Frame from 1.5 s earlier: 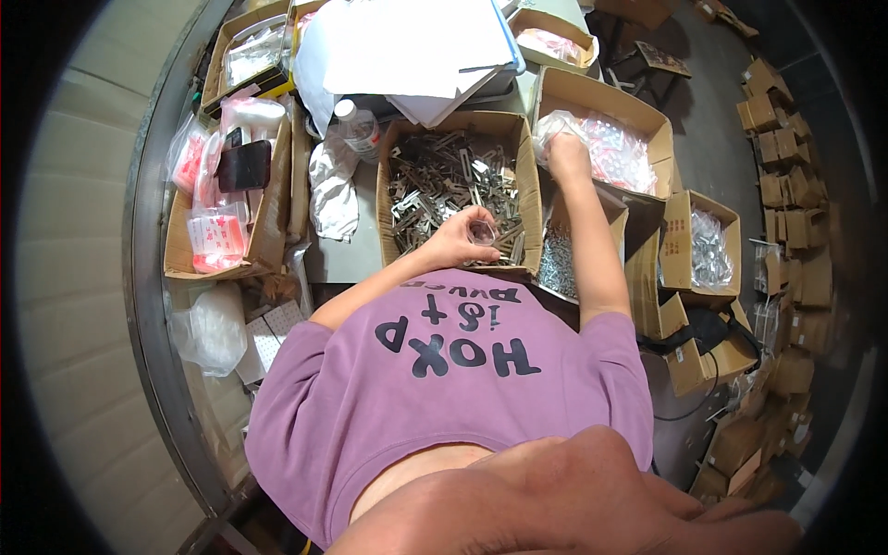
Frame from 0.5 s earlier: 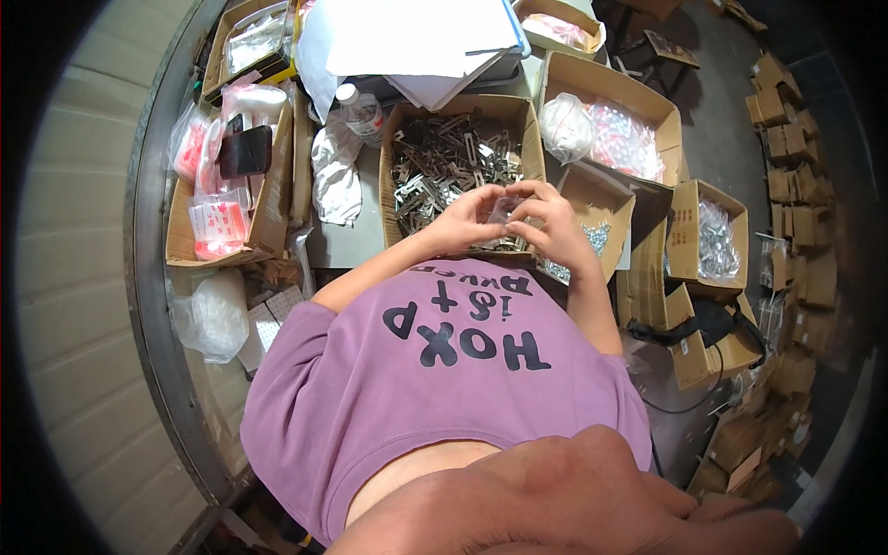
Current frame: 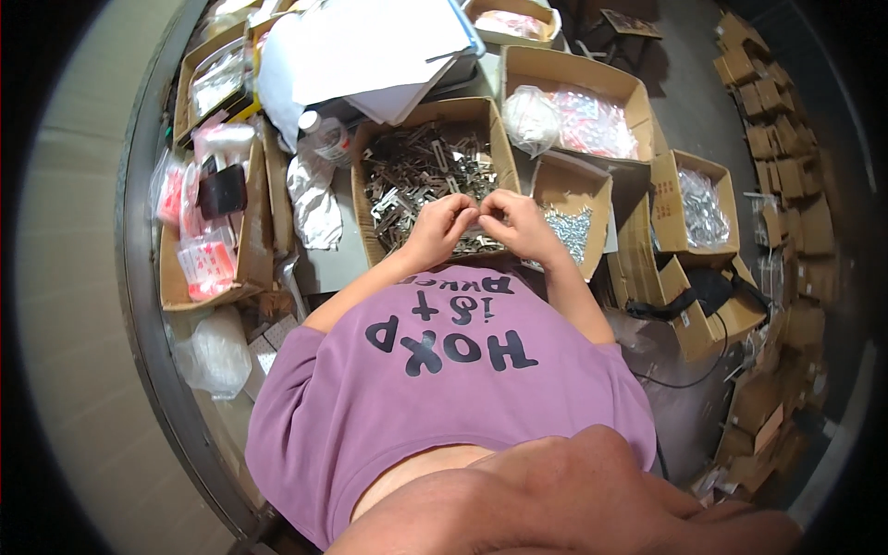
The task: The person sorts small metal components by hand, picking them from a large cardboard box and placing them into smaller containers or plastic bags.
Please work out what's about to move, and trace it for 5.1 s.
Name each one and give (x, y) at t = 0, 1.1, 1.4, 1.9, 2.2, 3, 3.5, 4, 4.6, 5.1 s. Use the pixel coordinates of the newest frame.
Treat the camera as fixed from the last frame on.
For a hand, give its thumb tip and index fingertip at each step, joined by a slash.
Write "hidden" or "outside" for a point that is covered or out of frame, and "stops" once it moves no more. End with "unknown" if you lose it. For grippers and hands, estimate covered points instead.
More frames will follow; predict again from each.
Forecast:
small clear zip bag: hidden hidden hidden (613, 122) (476, 211) (457, 225) (445, 228) (404, 221) (421, 218) (442, 218)
slotted metal bracket: hidden hidden hidden hidden hidden hidden hidden (436, 198) (453, 185) (471, 215)
left hand: (474, 212)/(473, 212) (452, 213)/(451, 210) (449, 214)/(448, 212) (459, 219)/(454, 211) (471, 217)/(470, 194) (451, 228)/(444, 222) (442, 233)/(442, 210) (422, 226)/(408, 207) (438, 226)/(426, 204) (461, 228)/(455, 206)
right hand: (485, 221)/(487, 214) (559, 147)/(569, 147) (592, 137)/(594, 133) (606, 133)/(605, 121) (496, 202)/(496, 189) (470, 231)/(467, 216) (452, 251)/(441, 235) (442, 205)/(437, 194) (477, 188)/(473, 182) (495, 213)/(489, 204)

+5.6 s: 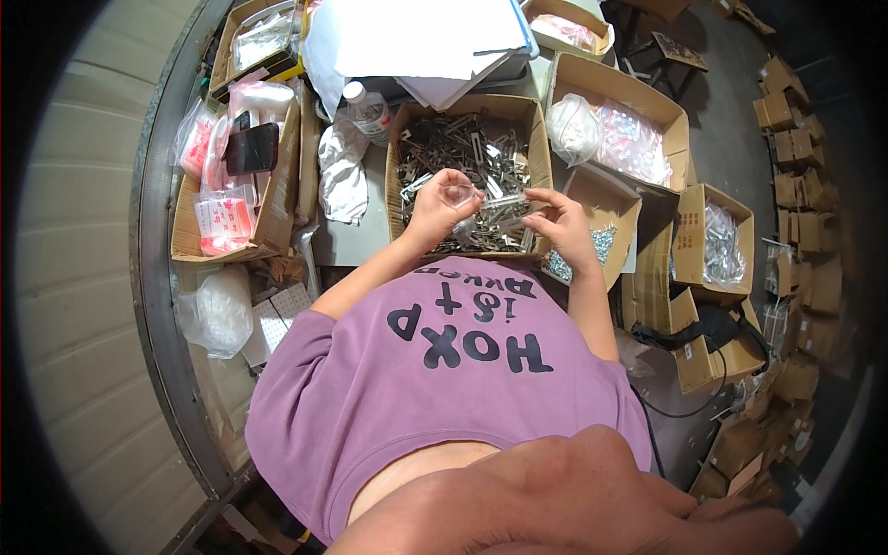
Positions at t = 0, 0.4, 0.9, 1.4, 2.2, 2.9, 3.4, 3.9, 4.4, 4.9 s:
small clear zip bag: (459, 198) (470, 215) (493, 228) (490, 226) (498, 226) (495, 224) (501, 223) (511, 218) (515, 225) (721, 225)
left hand: (479, 201)/(470, 188) (489, 225)/(483, 200) (504, 252)/(509, 222) (503, 252)/(509, 218) (510, 251)/(517, 219) (509, 246)/(514, 214) (515, 241)/(524, 206) (502, 214)/(503, 214) (498, 209)/(499, 211) (492, 218)/(492, 214)
right hand: (527, 220)/(525, 197) (527, 211)/(528, 202) (522, 214)/(521, 205) (578, 218)/(577, 217) (570, 146)/(569, 139) (584, 134)/(588, 129) (518, 229)/(511, 213) (521, 226)/(526, 219) (534, 237)/(541, 237) (707, 218)/(705, 222)

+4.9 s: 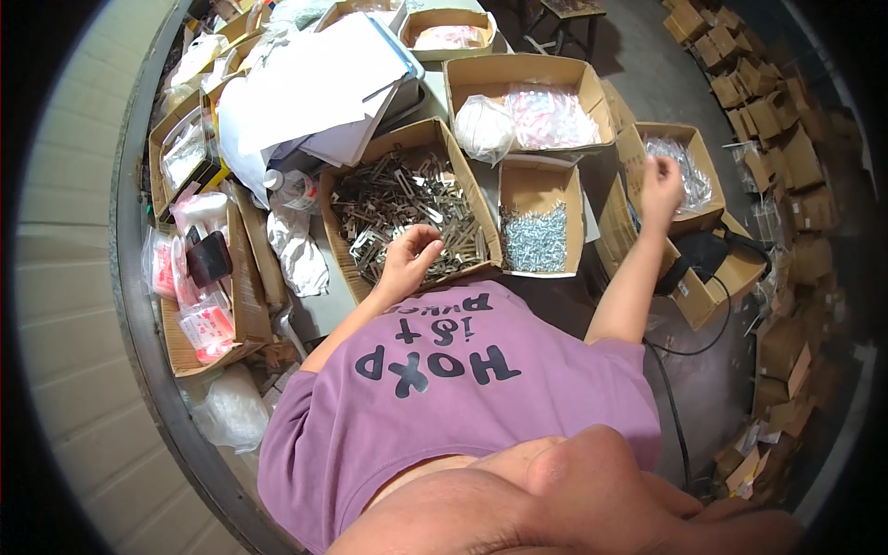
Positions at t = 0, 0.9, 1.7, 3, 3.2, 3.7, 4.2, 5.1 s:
small clear zip bag: hidden hidden (535, 153) (429, 246) (422, 248) (424, 250) (413, 242) (410, 234)
left hand: (438, 244)/(438, 239) (428, 250)/(426, 241) (442, 246)/(433, 224) (417, 233)/(418, 238) (423, 238)/(413, 247) (434, 256)/(426, 238) (428, 246)/(416, 228) (424, 239)/(412, 225)
right hand: (646, 156)/(647, 160) (542, 118)/(545, 115) (544, 139)/(546, 142) (462, 219)/(467, 219) (461, 220)/(465, 218) (442, 263)/(433, 250) (431, 155)/(433, 156) (443, 149)/(451, 154)

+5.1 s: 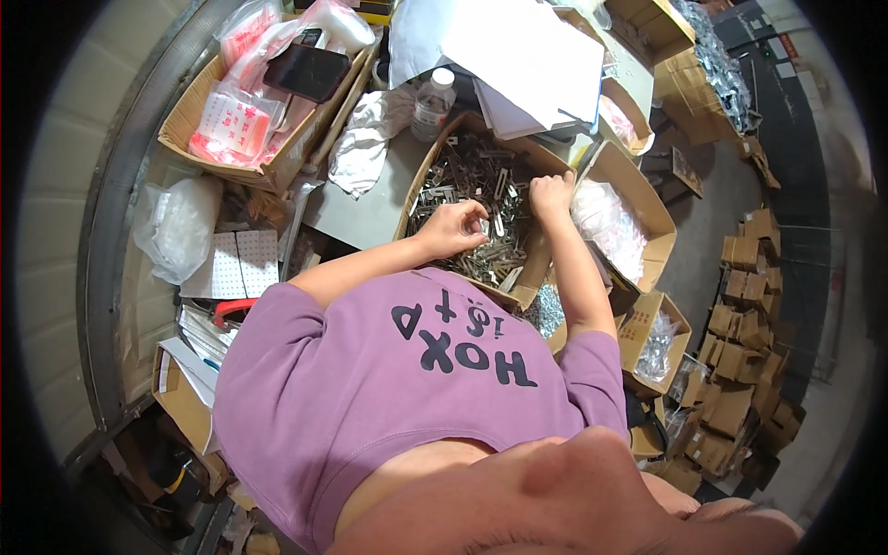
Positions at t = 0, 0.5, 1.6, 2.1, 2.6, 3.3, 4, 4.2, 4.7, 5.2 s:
small clear zip bag: (476, 225) (480, 230) (496, 251) (495, 251) (493, 252) (494, 253) (495, 255) (493, 252) (505, 258) (509, 265)
small white plastic piece: hidden hidden hidden hidden hidden hidden hidden (590, 212) (506, 258) hidden
left hand: (484, 239)/(483, 219) (486, 245)/(486, 224) (499, 281)/(517, 250) (501, 277)/(514, 249) (499, 277)/(511, 250) (500, 276)/(511, 250) (501, 278)/(512, 253) (499, 275)/(510, 250) (507, 281)/(522, 252) (507, 257)/(507, 255)
right hand: (540, 186)/(539, 194) (535, 207)/(531, 208) (544, 278)/(544, 271) (558, 277)/(561, 264) (543, 279)/(544, 271) (552, 274)/(557, 268) (584, 209)/(586, 212) (589, 211)/(594, 212) (528, 262)/(531, 247) (521, 271)/(526, 266)

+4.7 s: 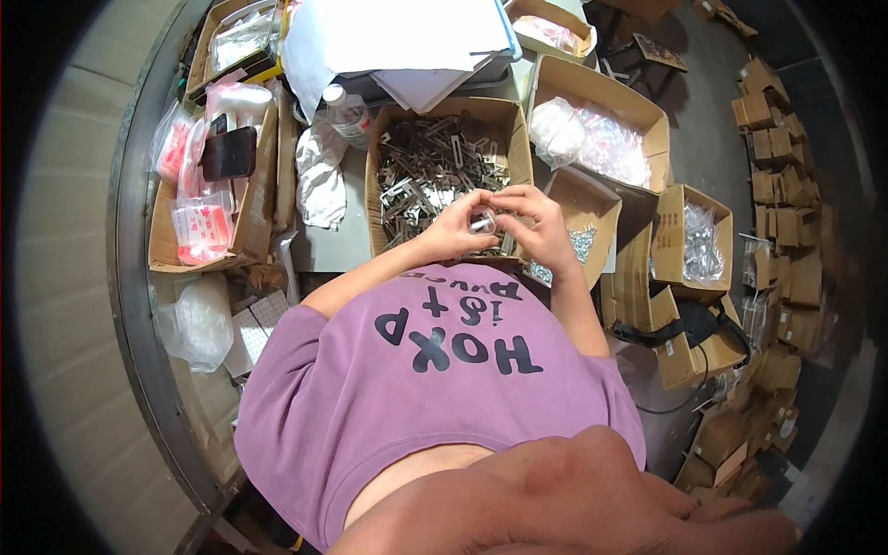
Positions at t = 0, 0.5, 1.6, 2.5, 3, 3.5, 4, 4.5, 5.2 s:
small clear zip bag: (483, 222) (490, 228) (517, 223) hidden hidden hidden hidden hidden hidden
small clear zip bag: hidden hidden hidden hidden (499, 222) (484, 230) (470, 229) (450, 228) (443, 218)
left hand: (497, 243)/(501, 208) (484, 220)/(486, 218) (487, 210)/(486, 208) (463, 225)/(461, 212) (483, 230)/(484, 201) (472, 227)/(473, 227) (468, 227)/(466, 220) (459, 238)/(455, 214) (459, 231)/(450, 209)
right hand: (504, 217)/(500, 201) (503, 228)/(507, 221) (554, 234)/(562, 232) (622, 174)/(624, 171) (501, 227)/(505, 207) (496, 231)/(501, 209) (485, 240)/(482, 224) (464, 235)/(458, 226) (459, 123)/(463, 124)

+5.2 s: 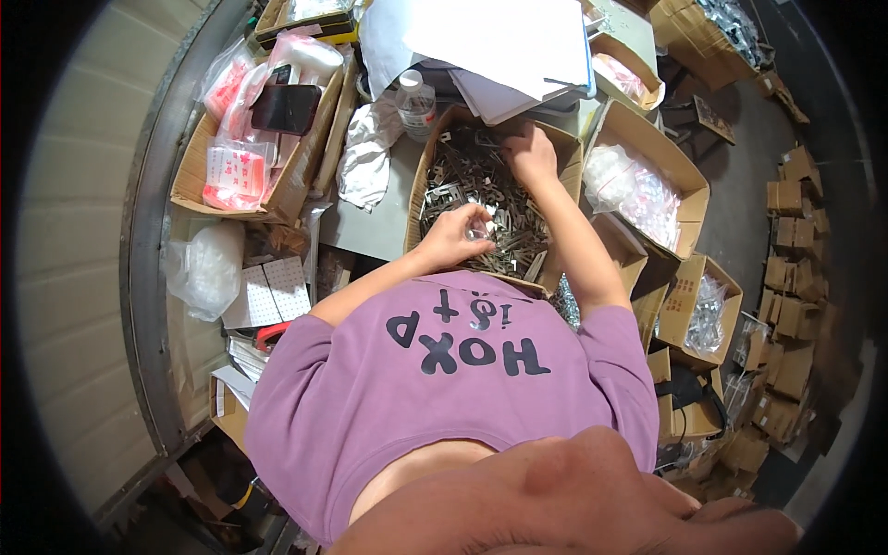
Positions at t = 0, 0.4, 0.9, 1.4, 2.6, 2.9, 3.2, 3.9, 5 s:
small clear zip bag: (477, 229) (494, 230) (505, 255) (496, 251) (516, 251) (511, 253) (503, 248) (511, 250) (520, 260)
slotted metal bracket: (497, 144) (512, 237) hidden hidden hidden hidden hidden hidden hidden
left hand: (490, 246)/(486, 222) (507, 249)/(506, 224) (512, 274)/(518, 256) (505, 271)/(511, 250) (522, 272)/(528, 251) (519, 273)/(524, 253) (512, 265)/(518, 245) (519, 268)/(523, 248) (519, 245)/(518, 245)
right hand: (513, 140)/(516, 142) (533, 249)/(532, 235) (601, 240)/(602, 235) (612, 249)/(611, 251) (552, 241)/(552, 227) (596, 176)/(600, 175) (597, 175)/(602, 172) (599, 203)/(598, 196) (531, 262)/(538, 256)

